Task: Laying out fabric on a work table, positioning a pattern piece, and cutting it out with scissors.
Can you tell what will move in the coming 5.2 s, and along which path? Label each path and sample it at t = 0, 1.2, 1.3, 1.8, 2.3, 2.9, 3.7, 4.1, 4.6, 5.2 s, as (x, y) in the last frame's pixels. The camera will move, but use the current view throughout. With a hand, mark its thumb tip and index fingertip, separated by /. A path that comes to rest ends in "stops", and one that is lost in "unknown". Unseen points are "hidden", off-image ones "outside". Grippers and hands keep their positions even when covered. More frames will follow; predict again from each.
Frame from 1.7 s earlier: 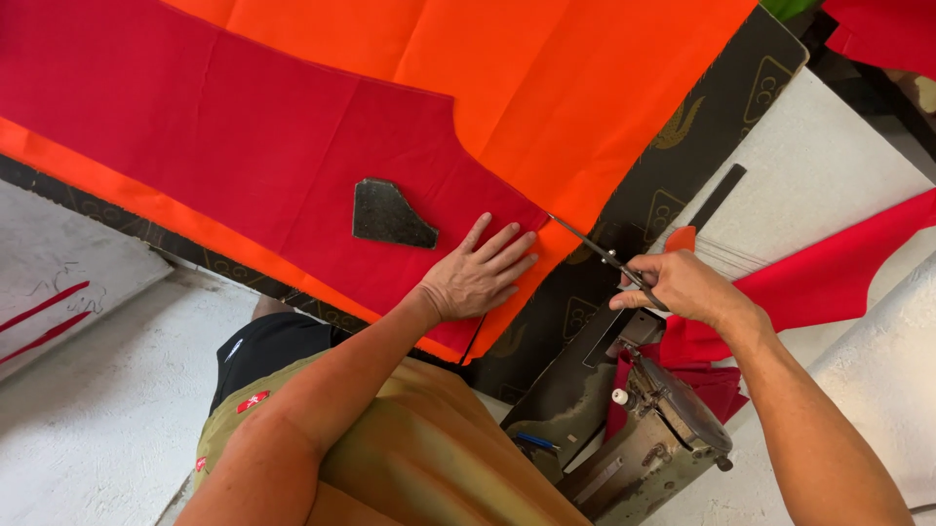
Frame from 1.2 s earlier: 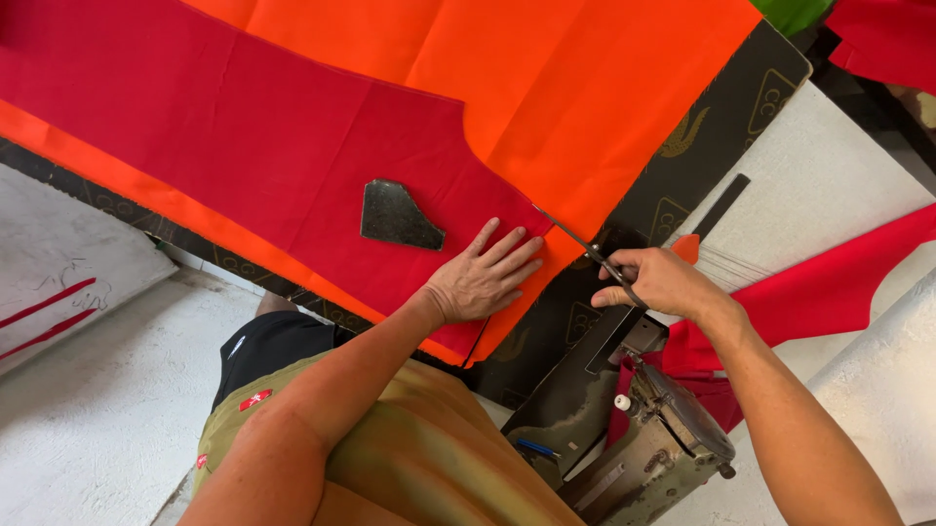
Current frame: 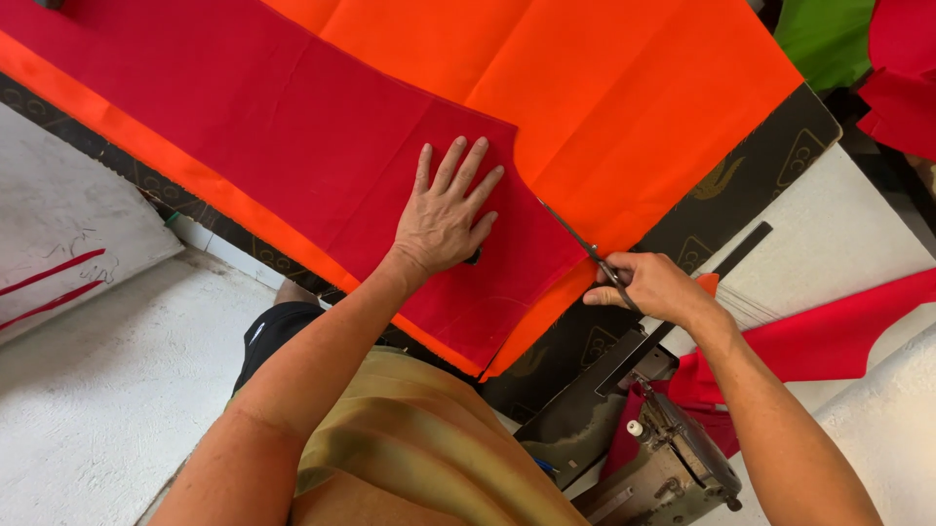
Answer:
large metal tailor's scissors: (594, 254) (547, 222) (541, 224) (508, 213) (490, 203) (500, 213) (559, 136) (528, 131) (496, 113) (463, 103)
left hand: (493, 214)/(502, 170) (473, 151)/(487, 124) (473, 150)/(488, 122) (469, 148)/(484, 126) (466, 149)/(482, 128) (461, 150)/(472, 112) (456, 190)/(458, 149) (455, 187)/(453, 149) (328, 80)/(262, 26) (324, 77)/(262, 23)
right hand: (583, 303)/(600, 288) (529, 264)/(551, 271) (521, 265)/(556, 275) (478, 241)/(490, 252) (461, 217)/(467, 252) (484, 232)/(476, 253) (571, 185)/(610, 163) (535, 181)/(557, 166) (501, 168)/(529, 151) (463, 154)/(485, 145)

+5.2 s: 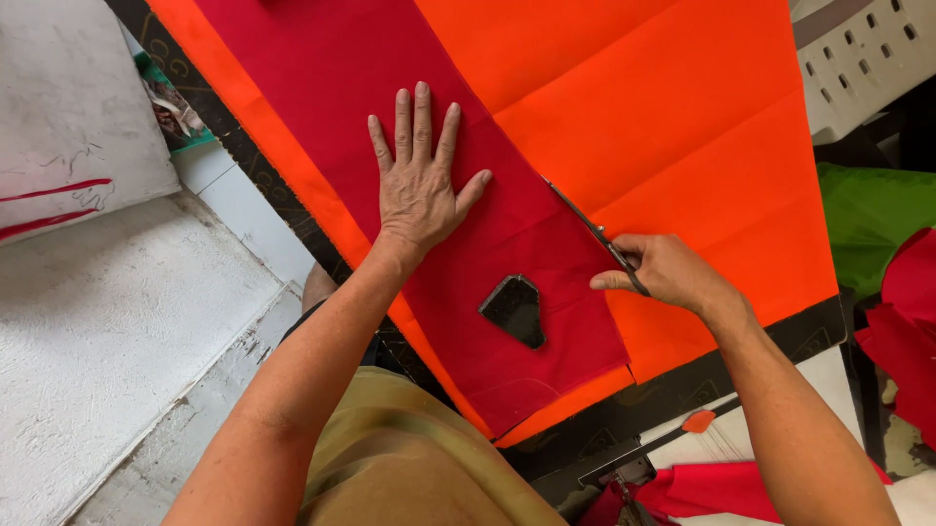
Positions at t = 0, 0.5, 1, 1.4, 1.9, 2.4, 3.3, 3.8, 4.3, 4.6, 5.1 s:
large metal tailor's scissors: (601, 237) (582, 221) (557, 202) (539, 183) (521, 162) (495, 130) (464, 81) (439, 47) outside outside outside
left hand: (492, 170)/(455, 101) (491, 169)/(461, 102) (486, 169)/(459, 102) (484, 170)/(455, 103) (405, 58)/outside (402, 52)/outside (389, 41)/outside (347, 12)/outside outside outside outside
right hand: (591, 284)/(602, 275) (570, 268)/(575, 254) (541, 252)/(566, 244) (517, 235)/(551, 225) (502, 216)/(535, 210) (475, 186)/(508, 181) (448, 141)/(482, 139) (424, 105)/(459, 112) (373, 42)/(431, 33) (357, 26)/(414, 16) outside

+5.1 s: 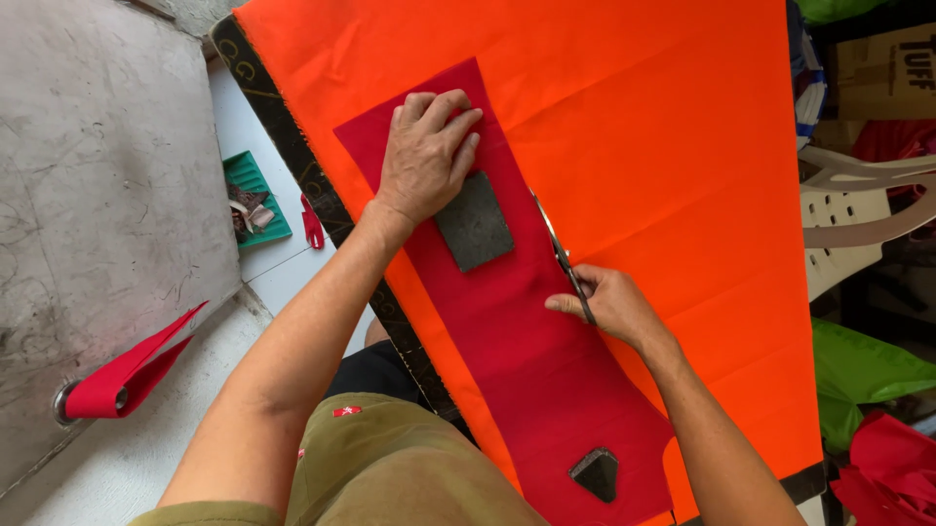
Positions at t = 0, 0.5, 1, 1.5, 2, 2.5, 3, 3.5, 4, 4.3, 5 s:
large metal tailor's scissors: (562, 259) (549, 235) (535, 205) (526, 185) (524, 186) (518, 173) (506, 156) (502, 143) (570, 316) (569, 513) outside
left hand: (477, 133)/(474, 110) (463, 136)/(473, 106) (462, 135)/(473, 102) (461, 133)/(472, 98) (461, 134)/(472, 99) (463, 134)/(470, 92) (463, 137)/(469, 92) (465, 137)/(469, 96) (473, 155)/(478, 110) (548, 337)/(574, 313) outside
right hand: (544, 303)/(580, 304) (533, 280)/(556, 279) (519, 251)/(543, 249) (509, 229)/(538, 231) (508, 228)/(534, 236) (495, 215)/(519, 212) (478, 198)/(507, 208) (477, 187)/(506, 197) (538, 362)/(570, 328) outside outside

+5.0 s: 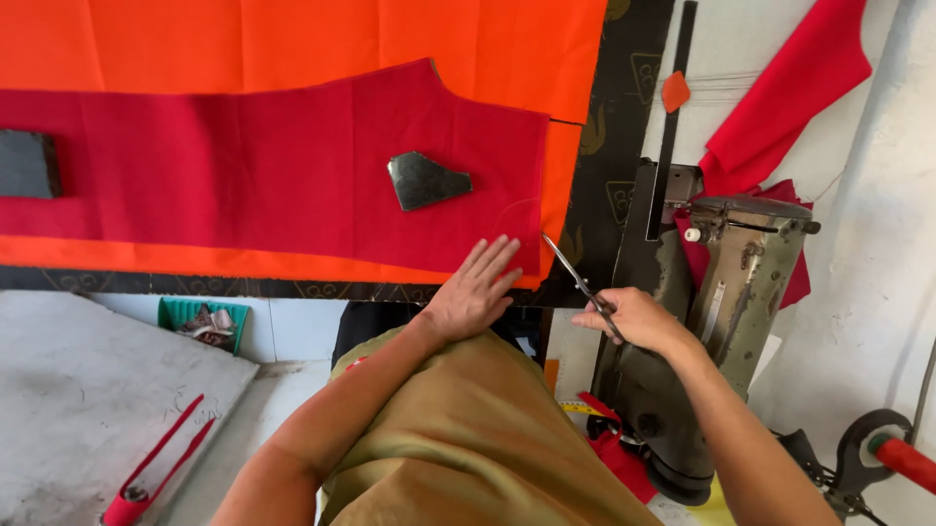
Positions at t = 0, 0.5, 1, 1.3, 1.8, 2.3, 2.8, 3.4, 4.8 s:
large metal tailor's scissors: (584, 286) (585, 299) (577, 282) (571, 282) (568, 284) (540, 283) (515, 287) (490, 287) (410, 282)
left hand: (512, 298)/(522, 269) (523, 299)/(528, 308) (529, 277)/(536, 298) (533, 280)/(538, 298) (531, 285)/(535, 293) (529, 291)/(530, 299) (524, 302)/(523, 314) (510, 315)/(521, 313) (521, 312)/(523, 314)
right hand: (574, 325)/(590, 321) (590, 341)/(603, 333) (593, 323)/(595, 300) (589, 320)/(592, 299) (593, 324)/(599, 302) (559, 318)/(561, 299) (535, 325)/(539, 305) (506, 324)/(516, 304) (428, 322)/(439, 303)

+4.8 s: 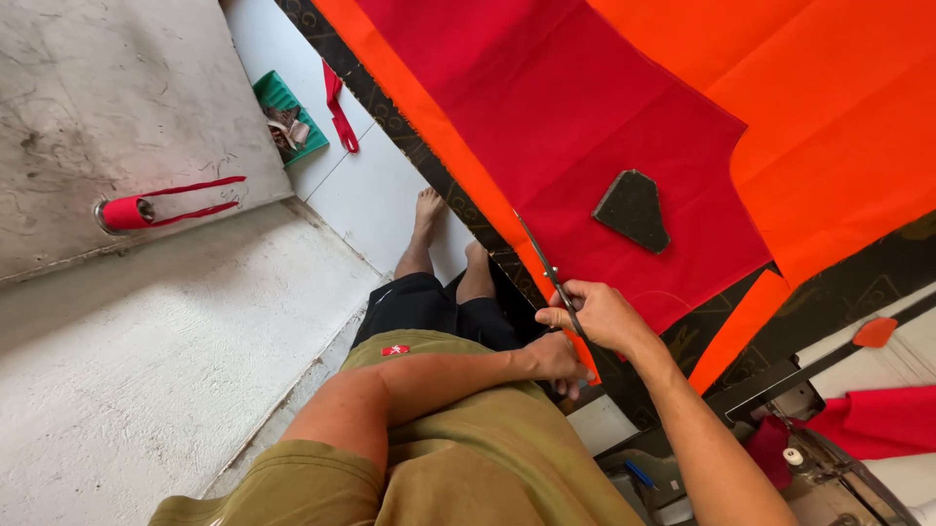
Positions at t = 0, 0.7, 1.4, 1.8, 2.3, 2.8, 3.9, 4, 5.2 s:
large metal tailor's scissors: (551, 273) (551, 275) (533, 246) (526, 236) (510, 209) (491, 187) (438, 112) (434, 104) (382, 38)
left hand: (595, 375)/(590, 376) (500, 211)/(502, 225) (501, 211)/(497, 234) (498, 212)/(492, 233) (470, 174)/(463, 198) (458, 162)/(449, 189) (425, 127)/(433, 141) (425, 127)/(433, 141) (349, 19)/(349, 48)
right hand: (538, 319)/(553, 310) (540, 317)/(549, 305) (522, 290)/(532, 276) (513, 281)/(530, 273) (497, 257)/(513, 249) (479, 233)/(496, 228) (426, 161)/(448, 156) (422, 154)/(443, 148) (371, 86)/(397, 83)

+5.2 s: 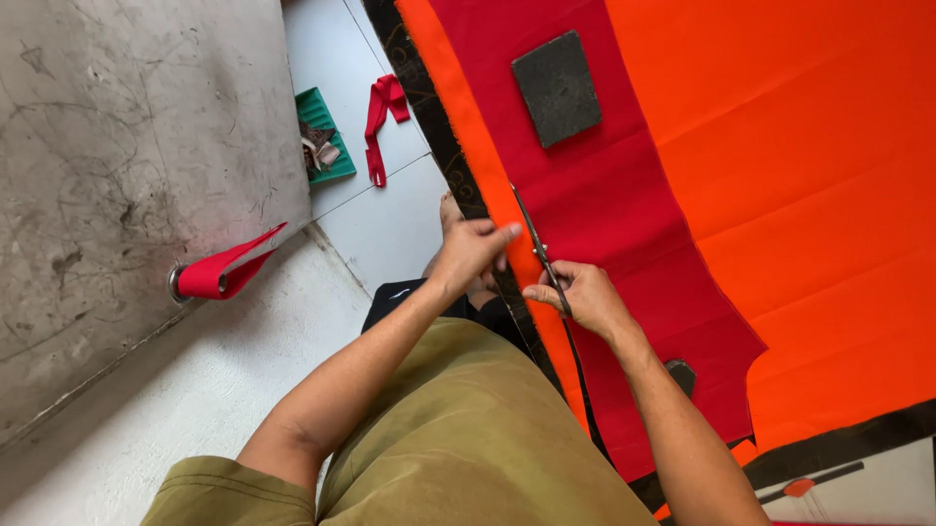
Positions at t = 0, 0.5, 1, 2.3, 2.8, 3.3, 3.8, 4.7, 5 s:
large metal tailor's scissors: (540, 251) (531, 229) (517, 195) (480, 104) (477, 96) (474, 91) (466, 58) (541, 215) (506, 379)
left hand: (516, 229)/(508, 251) (500, 197)/(491, 221) (484, 154)/(474, 183) (465, 126)/(466, 147) (465, 124)/(465, 147) (464, 123)/(460, 146) (460, 120)/(458, 142) (505, 197)/(490, 211) (560, 290)/(535, 299)
right hand: (525, 294)/(540, 288) (514, 269)/(529, 268) (501, 242)/(517, 238) (460, 152)/(479, 154) (459, 143)/(478, 148) (458, 133)/(475, 143) (450, 109)/(471, 112) (500, 258)/(520, 251) (462, 395)/(475, 420)

